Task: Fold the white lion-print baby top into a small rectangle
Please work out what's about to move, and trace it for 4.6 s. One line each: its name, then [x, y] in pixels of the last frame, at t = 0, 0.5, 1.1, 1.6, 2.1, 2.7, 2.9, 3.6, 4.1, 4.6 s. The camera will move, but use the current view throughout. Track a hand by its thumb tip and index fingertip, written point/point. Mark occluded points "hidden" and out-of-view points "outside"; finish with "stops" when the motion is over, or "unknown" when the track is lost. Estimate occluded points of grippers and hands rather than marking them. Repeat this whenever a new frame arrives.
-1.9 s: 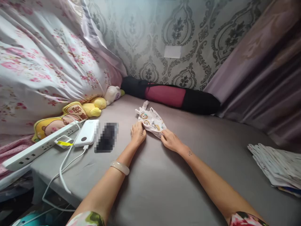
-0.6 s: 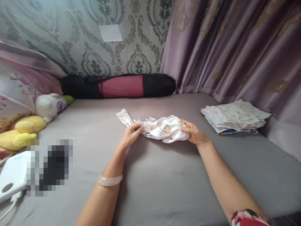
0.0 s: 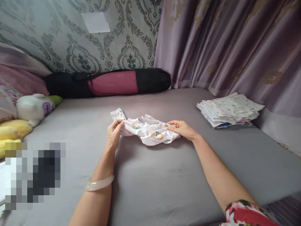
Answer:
white lion-print baby top: [148, 130] [147, 128] [155, 108] [145, 94] [144, 96] [147, 102] [149, 107] [150, 140] [150, 141] [149, 137]
left hand: [125, 122]/[126, 124] [124, 124]/[124, 122] [101, 69]/[102, 69] unknown
right hand: [167, 128]/[165, 126] [173, 118]/[168, 117] [198, 68]/[192, 72] [181, 69]/[179, 73] [177, 67]/[174, 70] [183, 68]/[177, 69] [193, 74]/[188, 73] [167, 108]/[164, 108] [165, 114]/[163, 113] [162, 110]/[161, 110]

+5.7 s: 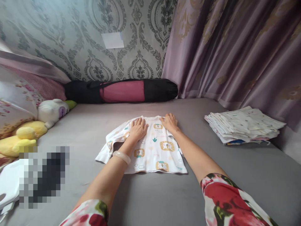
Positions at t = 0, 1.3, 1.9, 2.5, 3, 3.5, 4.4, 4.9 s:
left hand: [147, 125]/[145, 121] [163, 128]/[166, 127] [171, 131]/[172, 125] [175, 130]/[174, 125] [173, 135]/[173, 130] [185, 179]/[180, 172] [167, 151]/[167, 148] [161, 150]/[154, 140]
right hand: [161, 118]/[165, 117] [187, 156]/[189, 158] [210, 118]/[208, 116] [209, 116]/[205, 113] [184, 129]/[178, 128] [180, 132]/[176, 133] [170, 134]/[164, 130] [164, 136]/[167, 130]

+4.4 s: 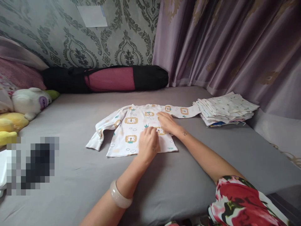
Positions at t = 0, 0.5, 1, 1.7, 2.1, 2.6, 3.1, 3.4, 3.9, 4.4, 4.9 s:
left hand: [156, 135]/[157, 132] [152, 134]/[145, 127] [155, 134]/[146, 124] [149, 129]/[139, 122] [150, 130]/[137, 122] [137, 127]/[133, 121] [137, 127]/[129, 120] [136, 127]/[130, 121] [99, 125]/[103, 121] [101, 135]/[96, 135] [82, 112]/[83, 111]
right hand: [160, 119]/[155, 117] [155, 122]/[157, 116] [160, 107]/[158, 105] [151, 105]/[149, 104] [150, 104]/[150, 103] [135, 104]/[130, 104] [135, 104]/[132, 104] [136, 105]/[133, 103] [127, 114]/[124, 111] [124, 115]/[124, 110] [124, 115]/[124, 110]

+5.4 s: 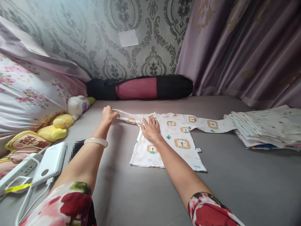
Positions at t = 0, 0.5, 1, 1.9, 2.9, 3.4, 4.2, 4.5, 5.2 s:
left hand: [115, 114]/[113, 109] [134, 123]/[134, 123] [134, 122]/[134, 123] [138, 126]/[135, 130] [159, 130]/[158, 128] [155, 128]/[148, 123] [153, 116]/[155, 115] [152, 116]/[153, 114] [152, 115]/[152, 113]
right hand: [141, 125]/[144, 119] [139, 125]/[141, 124] [141, 126]/[139, 126] [140, 132]/[138, 133] [166, 137]/[163, 132] [172, 138]/[178, 129] [175, 116]/[171, 113] [172, 115]/[171, 113] [173, 114]/[173, 113]

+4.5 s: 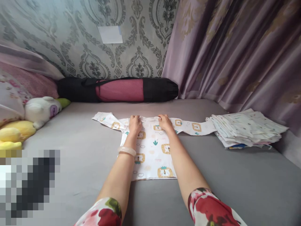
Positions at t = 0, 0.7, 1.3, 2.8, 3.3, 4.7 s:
left hand: [139, 119]/[140, 117] [138, 119]/[138, 117] [138, 120]/[138, 119] [141, 125]/[140, 122] [142, 125]/[139, 122] [175, 132]/[171, 122]
right hand: [159, 119]/[158, 117] [160, 118]/[160, 117] [160, 119]/[159, 117] [200, 127]/[203, 124] [200, 131]/[206, 129] [213, 104]/[210, 101]

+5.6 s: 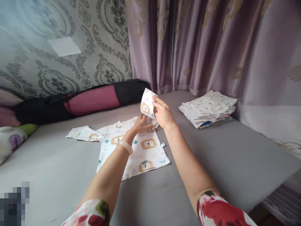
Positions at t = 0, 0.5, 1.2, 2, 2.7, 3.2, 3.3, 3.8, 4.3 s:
left hand: [154, 125]/[150, 116] [115, 125]/[119, 129] [119, 128]/[125, 124] [116, 132]/[117, 124] [116, 132]/[117, 126] [118, 130]/[118, 125] [121, 130]/[121, 124] [123, 131]/[122, 126] [124, 131]/[124, 125]
right hand: [152, 101]/[151, 95] [129, 137]/[119, 132] [159, 115]/[155, 114] [130, 126]/[136, 118] [141, 122]/[147, 116] [134, 123]/[137, 116] [128, 126]/[129, 119] [126, 129]/[125, 123] [131, 126]/[132, 120]

